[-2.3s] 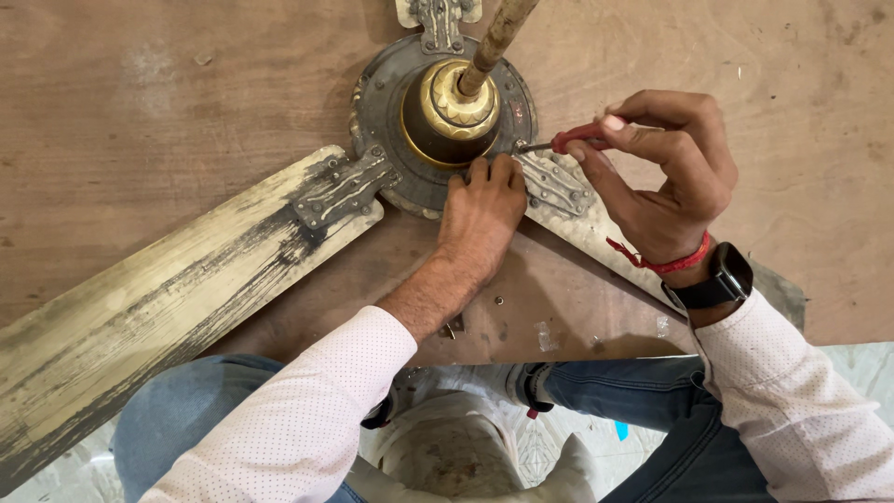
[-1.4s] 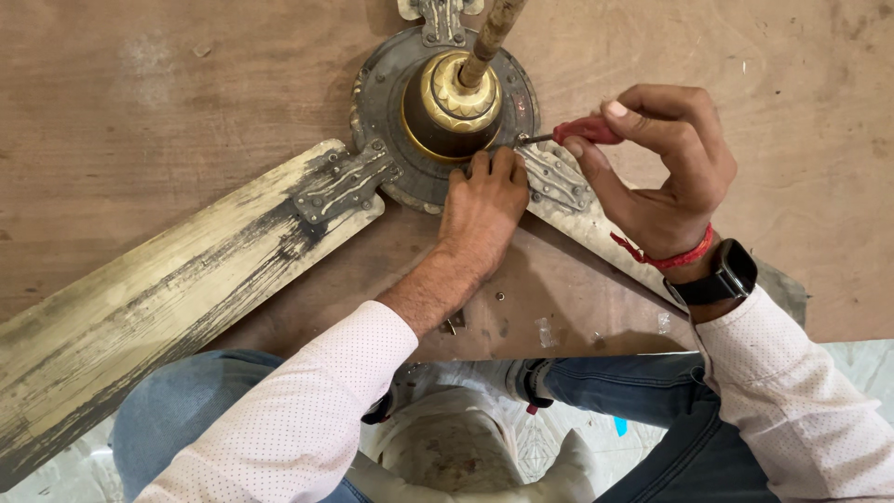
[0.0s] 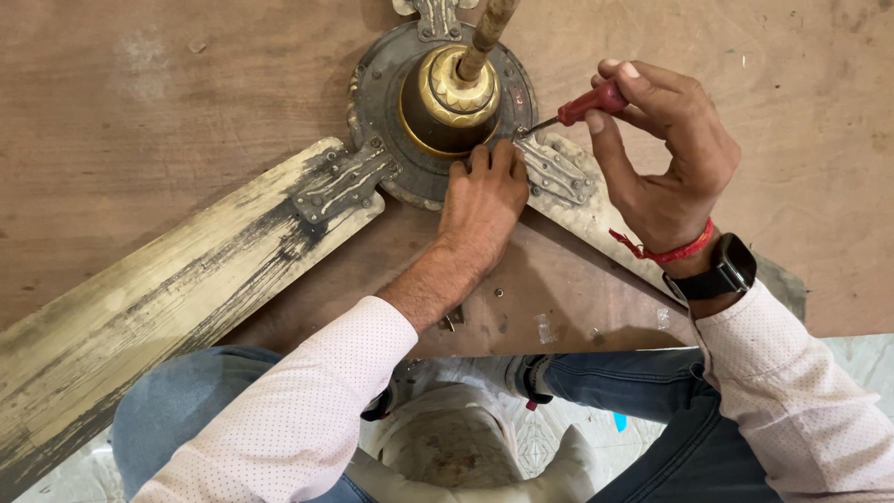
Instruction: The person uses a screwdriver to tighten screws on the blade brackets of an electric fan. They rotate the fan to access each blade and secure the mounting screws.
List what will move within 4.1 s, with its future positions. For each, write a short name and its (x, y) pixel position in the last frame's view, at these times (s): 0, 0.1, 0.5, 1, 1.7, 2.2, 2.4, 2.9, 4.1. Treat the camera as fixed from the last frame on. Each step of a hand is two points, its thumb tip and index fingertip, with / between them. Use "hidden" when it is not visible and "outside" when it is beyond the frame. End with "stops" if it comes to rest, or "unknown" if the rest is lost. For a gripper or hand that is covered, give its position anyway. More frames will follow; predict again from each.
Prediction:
red-handled screwdriver: (576, 110) (575, 111) (581, 108) (582, 108) (586, 108) (585, 109) (583, 108) (589, 106) (594, 104)
right hand: (594, 112)/(624, 74) (587, 109)/(625, 70) (609, 98)/(635, 67) (600, 105)/(642, 67) (603, 104)/(650, 72) (602, 107)/(646, 76) (602, 102)/(645, 74) (608, 97)/(648, 56) (615, 97)/(666, 71)

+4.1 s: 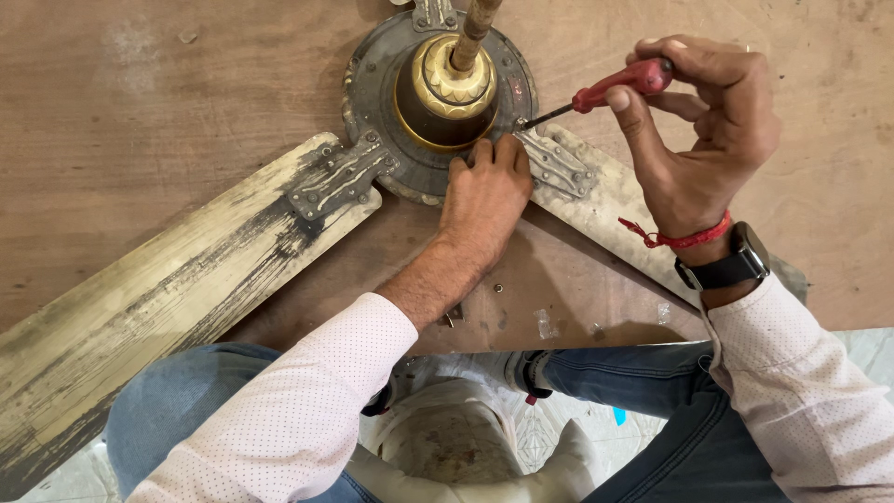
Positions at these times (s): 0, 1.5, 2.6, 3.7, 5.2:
red-handled screwdriver: (596, 95) (572, 138) (569, 141) (578, 140) (595, 163)
left hand: (492, 209)/(500, 165) (503, 189)/(505, 169) (489, 190)/(499, 155) (481, 210)/(498, 165) (475, 204)/(495, 160)
right hand: (618, 87)/(672, 60) (539, 141)/(538, 118) (539, 146)/(541, 124) (552, 129)/(547, 121) (534, 176)/(545, 137)

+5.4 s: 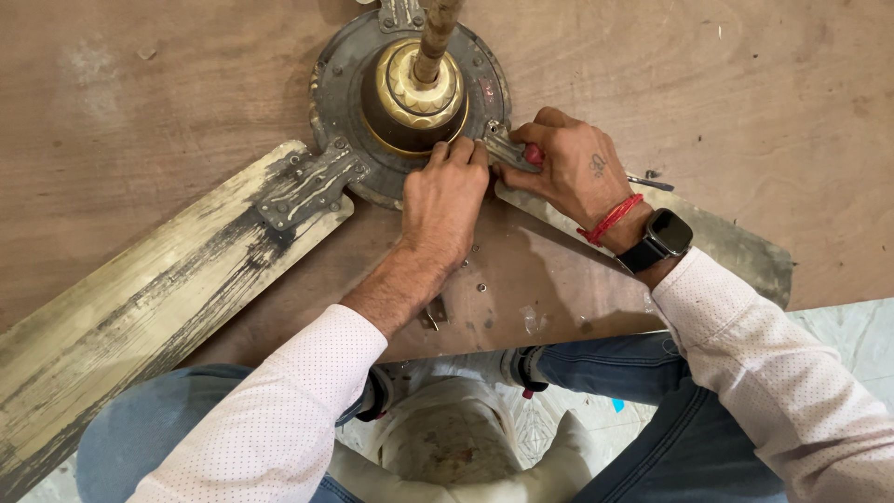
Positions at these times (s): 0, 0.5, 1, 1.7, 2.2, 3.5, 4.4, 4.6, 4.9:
red-handled screwdriver: (568, 162) (570, 161) (566, 162) (549, 140) (539, 140) (541, 148) stops
right hand: (507, 170)/(513, 135) (511, 175)/(516, 139) (509, 174)/(515, 138) (510, 137)/(507, 116) (497, 141)/(499, 123) (501, 144)/(497, 128) (499, 143)/(504, 129) (500, 143)/(497, 123) (502, 144)/(495, 126)

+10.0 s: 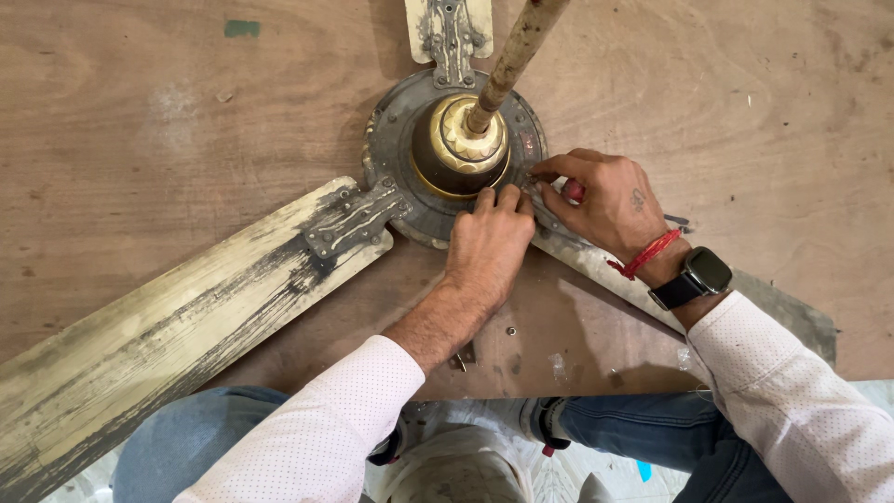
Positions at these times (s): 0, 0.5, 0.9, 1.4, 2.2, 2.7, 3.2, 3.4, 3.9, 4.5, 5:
red-handled screwdriver: (585, 194) (585, 194) (583, 193) (579, 195) (587, 192) (638, 157) (619, 158) (609, 163) (600, 165) (596, 168) (590, 165)
right hand: (545, 189)/(537, 171) (540, 189)/(539, 175) (541, 190)/(536, 171) (540, 188)/(534, 172) (539, 188)/(543, 171) (631, 149)/(633, 96) (617, 142)/(656, 134) (606, 152)/(647, 147) (595, 154)/(634, 144) (592, 159)/(627, 150) (593, 164)/(615, 130)

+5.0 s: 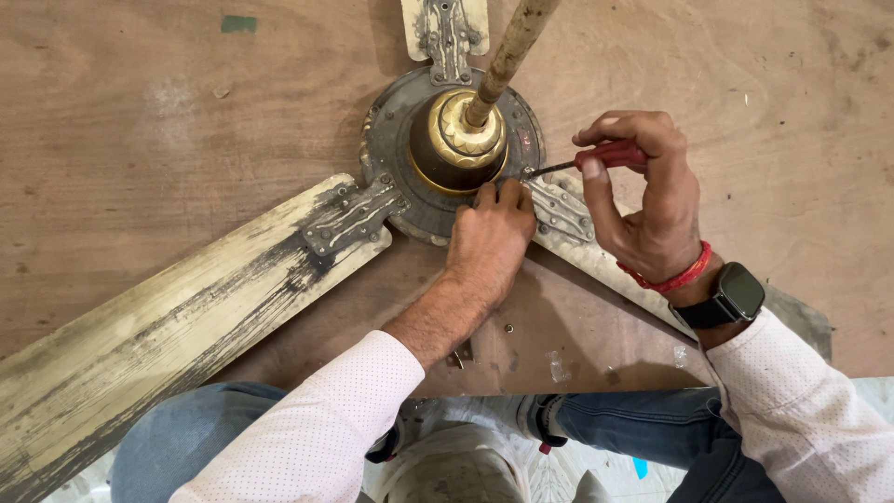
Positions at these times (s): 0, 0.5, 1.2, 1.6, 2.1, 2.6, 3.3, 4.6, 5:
red-handled screwdriver: (588, 159) (580, 157) (584, 150) (591, 149) (589, 151) (593, 161) (614, 170) (612, 190) (607, 191)
left hand: (504, 237)/(509, 203) (503, 237)/(511, 200) (505, 234)/(508, 202) (501, 240)/(509, 201) (501, 235)/(512, 196) (496, 243)/(509, 199) (494, 245)/(514, 188) stops
right hand: (591, 158)/(612, 124) (577, 159)/(619, 124) (589, 149)/(624, 103) (596, 146)/(638, 102) (594, 151)/(640, 117) (593, 160)/(643, 131) (611, 170)/(672, 123) (622, 202)/(674, 180) (618, 202)/(677, 174)

